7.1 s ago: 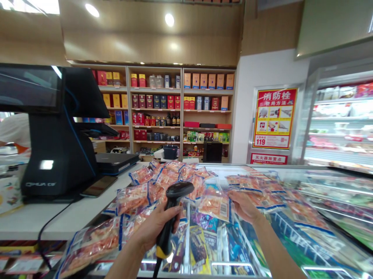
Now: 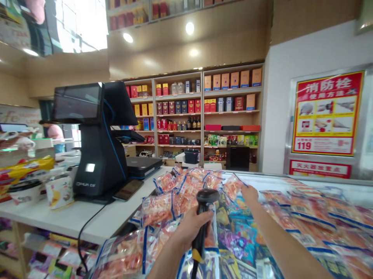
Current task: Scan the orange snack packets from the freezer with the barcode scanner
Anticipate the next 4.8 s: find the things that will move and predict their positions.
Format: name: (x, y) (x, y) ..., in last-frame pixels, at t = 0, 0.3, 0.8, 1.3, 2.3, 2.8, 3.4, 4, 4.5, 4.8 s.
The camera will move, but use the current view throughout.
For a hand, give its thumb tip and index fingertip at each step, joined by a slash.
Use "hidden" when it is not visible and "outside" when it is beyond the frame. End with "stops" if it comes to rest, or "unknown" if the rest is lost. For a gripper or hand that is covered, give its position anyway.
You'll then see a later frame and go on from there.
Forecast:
black and yellow barcode scanner: (205, 208) (212, 215) (228, 227) (225, 218) (210, 208) (216, 217) (216, 217) (189, 217) (188, 226) (188, 229)
orange snack packet with blue edges: (233, 186) (247, 187) (262, 194) (322, 214) (322, 219) stops
orange snack packet with blue edges: hidden hidden (248, 194) (248, 194) (235, 185) (250, 193) (261, 195) (265, 205) (262, 204) (262, 204)
orange snack packet with blue edges: hidden hidden hidden hidden hidden hidden hidden (205, 237) (205, 240) (224, 246)
left hand: (213, 211)/(209, 216) (222, 221)/(217, 225) (238, 237)/(235, 237) (236, 224)/(230, 233) (217, 212)/(214, 218) (224, 222)/(220, 226) (226, 221)/(222, 229) (198, 217)/(194, 225) (197, 229)/(194, 239) (200, 232)/(195, 239)
right hand: (244, 184)/(241, 189) (256, 179)/(253, 182) (270, 184)/(266, 187) (326, 193)/(319, 195) (236, 195)/(233, 193) (265, 197)/(258, 193) (271, 195)/(264, 192) (268, 200)/(264, 192) (212, 223)/(215, 238) (231, 220)/(228, 228)

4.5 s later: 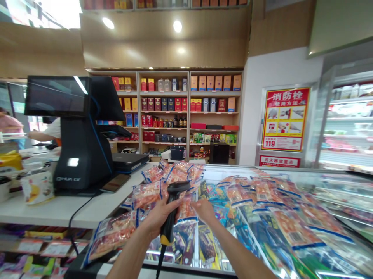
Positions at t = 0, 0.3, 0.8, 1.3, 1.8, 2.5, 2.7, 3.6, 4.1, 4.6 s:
black and yellow barcode scanner: (174, 198) (175, 199) (190, 198) (197, 197) (171, 189) (160, 198) (166, 197) (182, 197) (186, 197) (175, 199)
orange snack packet with blue edges: (187, 208) (200, 209) (222, 183) (228, 178) (240, 177) (242, 180) (242, 180) hidden hidden hidden
orange snack packet with blue edges: hidden hidden hidden hidden (186, 194) (185, 196) (198, 189) (228, 186) (230, 189) (238, 188)
left hand: (181, 199)/(179, 207) (183, 200)/(180, 206) (197, 201)/(193, 207) (204, 201)/(200, 207) (177, 192)/(174, 197) (168, 200)/(164, 204) (173, 201)/(170, 207) (189, 203)/(187, 208) (193, 201)/(188, 206) (182, 201)/(178, 207)
right hand: (193, 201)/(195, 212) (207, 198)/(205, 203) (231, 180)/(229, 182) (237, 176)/(235, 178) (247, 172)/(247, 171) (194, 188)/(193, 193) (209, 182)/(207, 185) (235, 177)/(235, 171) (230, 195)/(228, 189) (214, 185)/(215, 186)

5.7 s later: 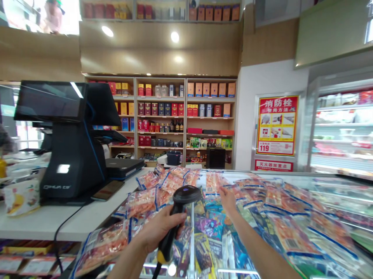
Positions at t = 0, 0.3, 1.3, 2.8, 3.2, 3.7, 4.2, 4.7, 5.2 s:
black and yellow barcode scanner: (180, 206) (179, 203) (149, 210) (186, 210) (144, 218) (101, 223) (78, 215) (111, 207) (136, 203)
orange snack packet with blue edges: hidden hidden (161, 231) (229, 183) (236, 194) (234, 193) hidden hidden hidden
orange snack packet with blue edges: (104, 247) (104, 247) (104, 247) (104, 247) (104, 247) (104, 247) (94, 245) (133, 213) (159, 218)
left hand: (187, 214)/(183, 218) (187, 210)/(183, 214) (156, 212)/(154, 213) (193, 217)/(189, 224) (152, 220)/(149, 230) (113, 228)/(110, 235) (92, 218)/(93, 223) (120, 210)/(119, 218) (143, 205)/(142, 211)
right hand: (221, 190)/(219, 188) (228, 187)/(227, 186) (175, 212)/(175, 219) (240, 191)/(240, 192) (249, 203)/(253, 195) (239, 199)/(243, 193) (87, 278)/(97, 241) (131, 232)/(131, 220) (176, 218)/(170, 205)

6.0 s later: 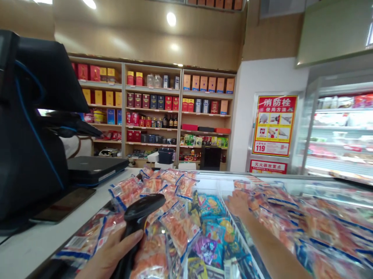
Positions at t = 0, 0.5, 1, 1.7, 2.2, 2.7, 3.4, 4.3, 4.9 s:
black and yellow barcode scanner: (138, 220) (141, 228) (170, 244) (171, 264) (160, 257) (146, 267) (182, 271) (195, 260) (158, 255)
orange snack packet with blue edges: (186, 186) (187, 187) (217, 196) (240, 198) (255, 213) (254, 224) (254, 224) hidden hidden
orange snack packet with blue edges: (181, 228) (181, 228) (181, 228) (181, 228) (181, 228) (181, 232) (207, 210) (216, 210) (256, 209)
left hand: (146, 231)/(144, 243) (149, 236)/(145, 251) (179, 255)/(173, 271) (185, 276)/outside (172, 266)/(166, 278) (158, 277)/outside outside (211, 275)/outside (170, 262)/(164, 272)
right hand: (227, 201)/(230, 199) (191, 190)/(193, 195) (223, 202)/(221, 200) (246, 200)/(244, 198) (258, 208)/(259, 197) (192, 223)/(191, 231) (221, 216)/(217, 214) (229, 216)/(226, 214) (273, 205)/(273, 202)

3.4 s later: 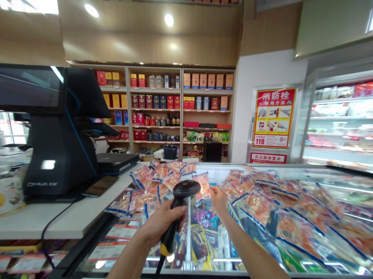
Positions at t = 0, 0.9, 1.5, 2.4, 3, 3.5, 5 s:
black and yellow barcode scanner: (181, 201) (187, 195) (168, 198) (147, 207) (159, 205) (167, 204) (161, 194)
orange snack packet with blue edges: hidden hidden hidden (183, 210) (194, 201) (200, 201) (256, 180)
orange snack packet with blue edges: (202, 187) (208, 186) (239, 185) (233, 192) hidden hidden hidden
left hand: (188, 206)/(184, 216) (194, 200)/(192, 205) (175, 201)/(172, 207) (155, 208)/(154, 212) (166, 207)/(163, 213) (172, 205)/(170, 211) (170, 195)/(166, 202)
right hand: (212, 189)/(210, 189) (217, 190)/(216, 189) (250, 181)/(252, 179) (197, 205)/(187, 201) (203, 195)/(201, 191) (210, 198)/(211, 200) (268, 183)/(271, 183)

